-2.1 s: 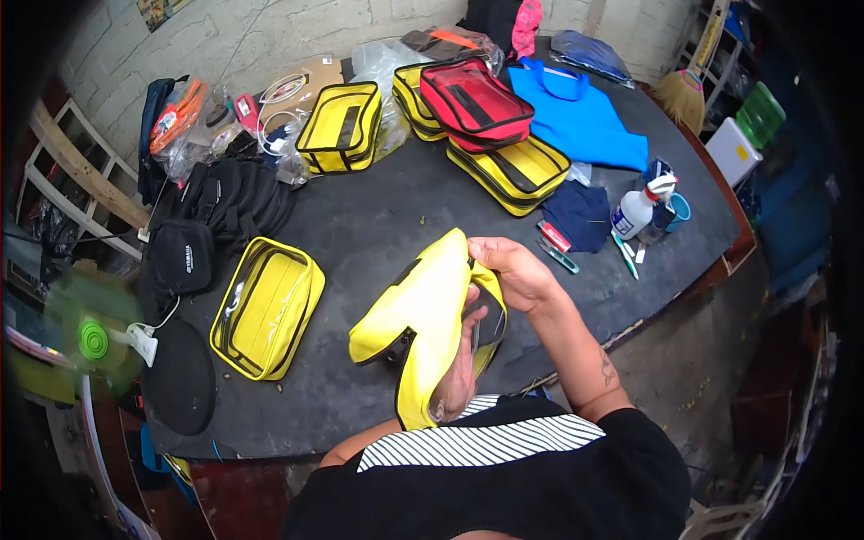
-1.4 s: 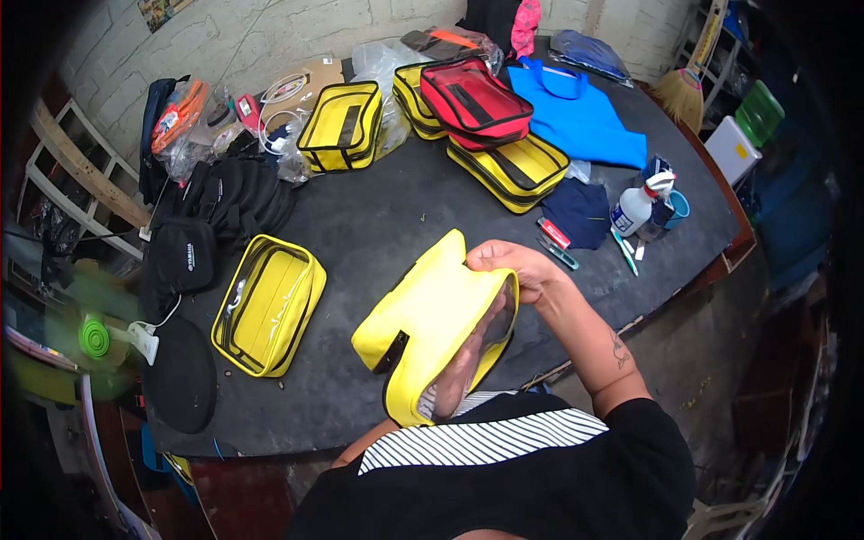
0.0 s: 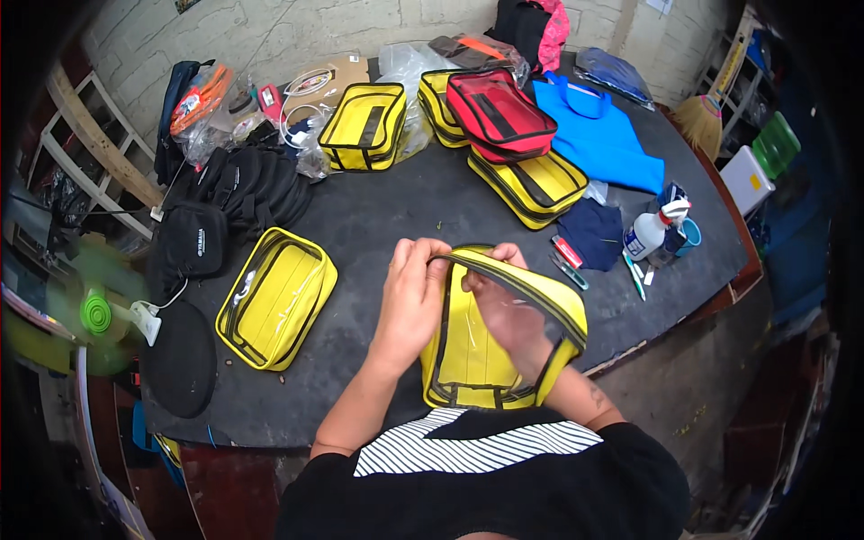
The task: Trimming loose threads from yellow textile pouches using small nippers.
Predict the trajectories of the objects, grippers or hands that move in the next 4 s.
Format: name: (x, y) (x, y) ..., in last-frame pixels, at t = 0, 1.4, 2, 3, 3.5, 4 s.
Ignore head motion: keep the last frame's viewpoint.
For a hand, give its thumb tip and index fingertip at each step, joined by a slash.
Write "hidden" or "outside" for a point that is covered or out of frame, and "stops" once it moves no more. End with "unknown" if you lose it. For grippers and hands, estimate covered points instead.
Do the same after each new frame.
yellow pouch with clear lid: (497, 328) (461, 330) (459, 339) (470, 288) (455, 224) (466, 243)
left hand: (441, 261)/(445, 254) (364, 253)/(378, 289) (433, 325)/(447, 296) (444, 291)/(451, 286) (412, 236)/(408, 264) (444, 215)/(431, 218)
right hand: (517, 263)/(498, 258) (493, 275)/(510, 249) (480, 312)/(492, 295) (564, 193)/(567, 221) (535, 206)/(541, 228) (565, 163)/(552, 194)

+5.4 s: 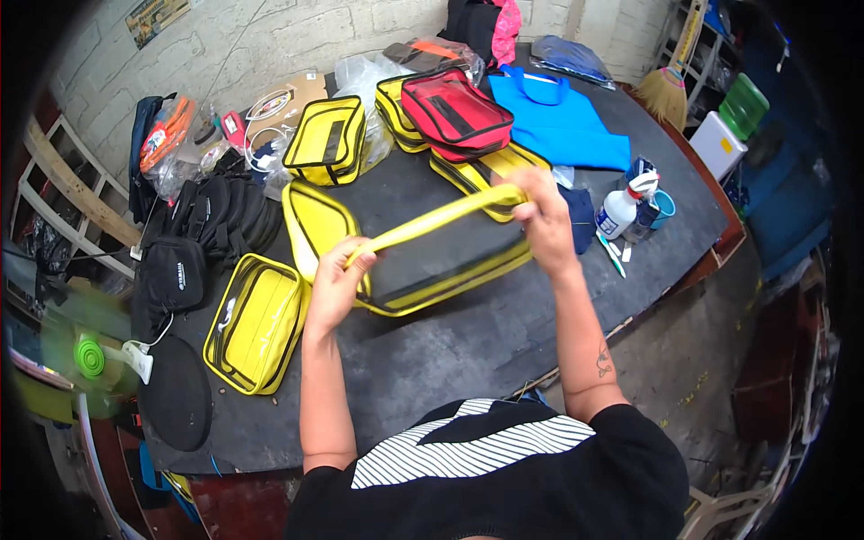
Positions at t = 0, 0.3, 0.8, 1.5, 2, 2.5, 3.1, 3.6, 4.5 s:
yellow pouch with clear lid: (405, 246) (430, 212) (425, 221) (430, 280) (424, 287) (424, 291) (428, 289) (427, 289) (438, 289)
small green-handled thread nippers: (537, 265) (537, 265) (537, 265) (537, 255) (462, 246) (432, 239) (438, 242) (442, 249) (462, 258)
left hand: (376, 251)/(381, 260) (353, 220)/(376, 234) (368, 230)/(378, 229) (400, 242)/(404, 215) (416, 250)/(411, 231) (415, 252)/(410, 237) (424, 255)/(410, 241) (418, 254)/(409, 245) (425, 264)/(419, 254)
right hand: (508, 205)/(503, 184) (506, 195)/(466, 172) (459, 164)/(445, 155) (542, 256)/(549, 250) (445, 254)/(464, 240) (440, 246)/(455, 235) (446, 247)/(460, 232) (442, 255)/(464, 242) (453, 263)/(477, 256)

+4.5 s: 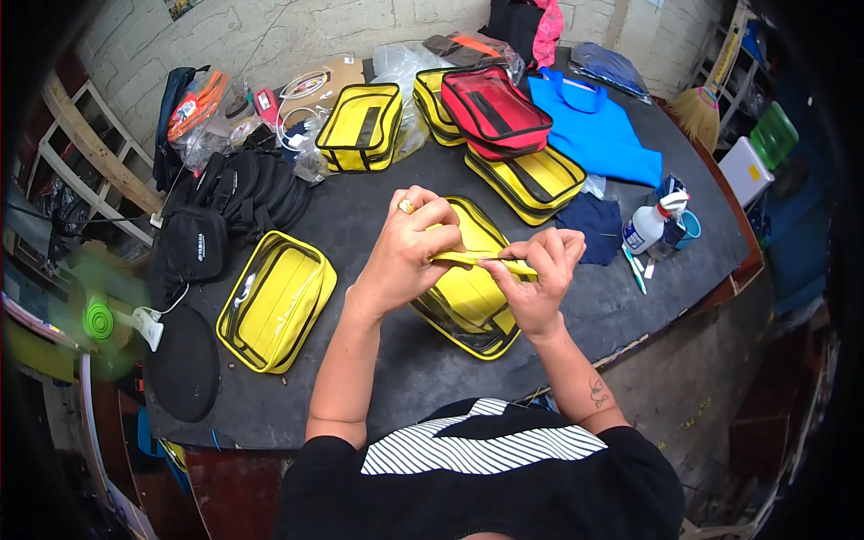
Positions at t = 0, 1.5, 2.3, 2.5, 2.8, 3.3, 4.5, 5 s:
yellow pouch with clear lid: (466, 286) (478, 295) (481, 296) (481, 298) (487, 299) (490, 302) (474, 303) (467, 299)
small green-handled thread nippers: (499, 258) (502, 246) (496, 255) (494, 257) (494, 254) (496, 256) (474, 270) (456, 276)
left hand: (456, 260)/(451, 249) (458, 262)/(456, 251) (460, 264)/(461, 252) (462, 263)/(461, 255) (465, 266)/(465, 259) (461, 271)/(457, 261) (429, 282)/(434, 272) (428, 275)/(428, 268)
right hand: (483, 262)/(508, 256) (482, 253)/(502, 251) (484, 264)/(508, 255) (483, 266)/(508, 253) (485, 269)/(503, 254) (478, 264)/(501, 256) (466, 290)/(466, 264) (455, 290)/(456, 267)

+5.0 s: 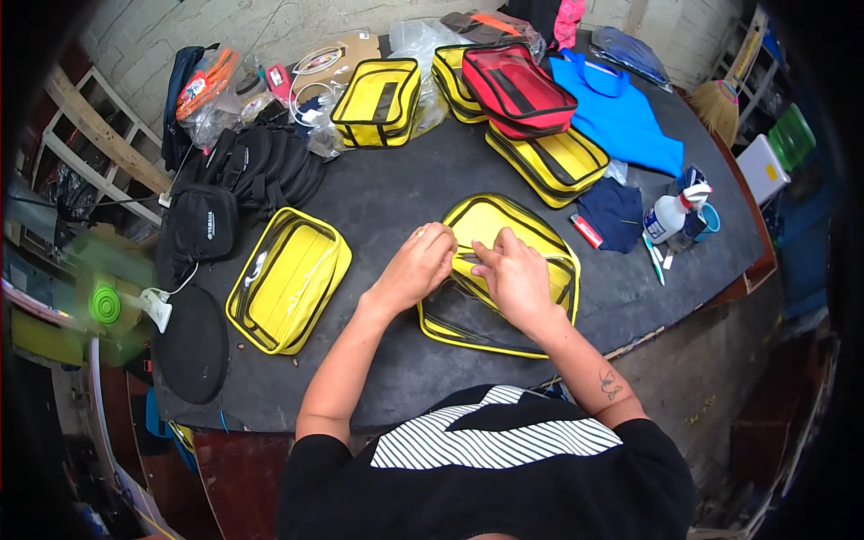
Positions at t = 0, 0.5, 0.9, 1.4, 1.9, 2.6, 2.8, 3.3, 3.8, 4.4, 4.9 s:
yellow pouch with clear lid: (489, 281) (492, 285) (502, 292) (507, 291) (509, 289) (436, 205) (446, 199) (456, 203) (461, 202) (462, 223) (442, 226)
small green-handled thread nippers: (477, 256) (484, 257) (494, 237) (496, 242) (497, 248) (551, 188) (582, 222) (573, 259) (561, 254) (565, 258) (555, 249)
left hand: (448, 255)/(449, 248) (448, 260)/(443, 236) (472, 258)/(460, 237) (486, 258)/(471, 245) (477, 252)/(464, 247) (497, 221)/(493, 210) (519, 225)/(514, 218) (538, 236)/(528, 221) (530, 233)/(537, 226) (528, 247)/(510, 225) (522, 249)/(499, 228)
right hand: (476, 272)/(477, 247) (482, 276)/(484, 254) (496, 241)/(494, 216) (505, 246)/(520, 239) (510, 250)/(522, 236) (544, 199)/(547, 160) (581, 231)/(593, 197) (572, 277)/(576, 250) (541, 261)/(563, 242) (548, 253)/(556, 250) (532, 253)/(537, 250)

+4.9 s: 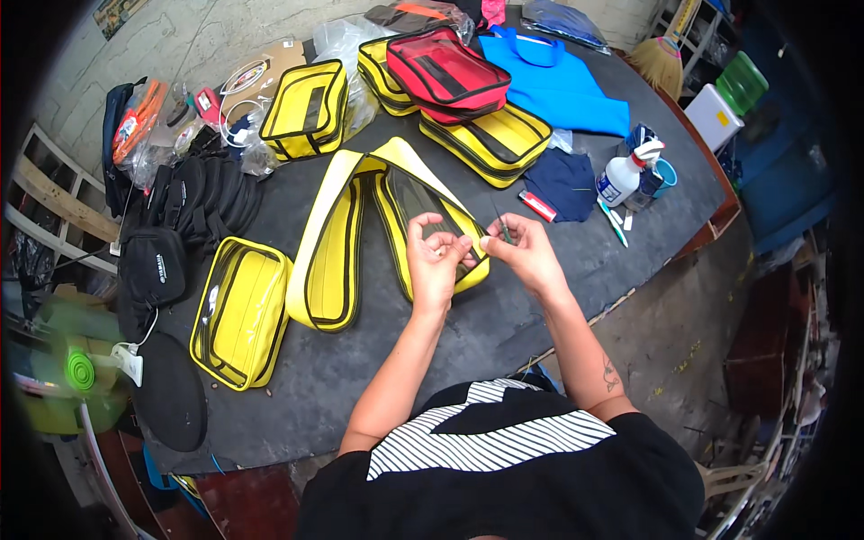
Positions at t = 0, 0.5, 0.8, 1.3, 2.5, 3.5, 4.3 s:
yellow pouch with clear lid: (385, 229) (400, 240) (369, 243) (356, 261) (361, 260) (373, 260) (383, 209)
small green-handled thread nippers: (506, 232) (513, 225) (506, 242) (503, 230) (505, 217) (524, 221) (528, 228)
left hand: (471, 238)/(444, 221) (467, 238)/(448, 234) (464, 230)/(452, 221) (456, 228)/(436, 218) (473, 223)/(457, 218) (495, 223)/(479, 218) (494, 227)/(482, 217)
right hand: (482, 241)/(488, 236) (489, 234)/(493, 235) (482, 254)/(482, 238) (490, 232)/(509, 233) (506, 219)/(510, 217) (509, 222)/(534, 221) (507, 226)/(522, 237)

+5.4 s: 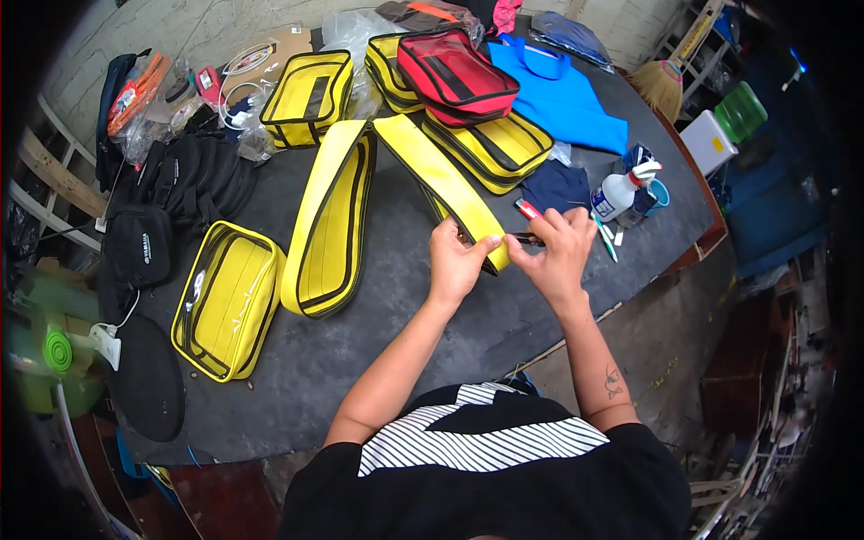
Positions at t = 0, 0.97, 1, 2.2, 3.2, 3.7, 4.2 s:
yellow pouch with clear lid: (385, 209) (389, 198) (388, 197) (387, 200) (396, 203) (405, 203) (405, 203)
small green-handled thread nippers: (527, 239) (465, 238) (465, 238) (463, 235) (463, 249) (509, 240) (489, 243)
left hand: (497, 235)/(487, 222) (435, 232)/(411, 193) (434, 231)/(411, 193) (427, 226)/(416, 188) (429, 257)/(434, 246) (459, 254)/(460, 244) (466, 247)/(465, 239)
right hand: (514, 236)/(537, 238) (474, 250)/(474, 215) (475, 248)/(473, 217) (466, 242)/(461, 223) (432, 283)/(450, 219) (491, 272)/(489, 218) (512, 255)/(503, 238)

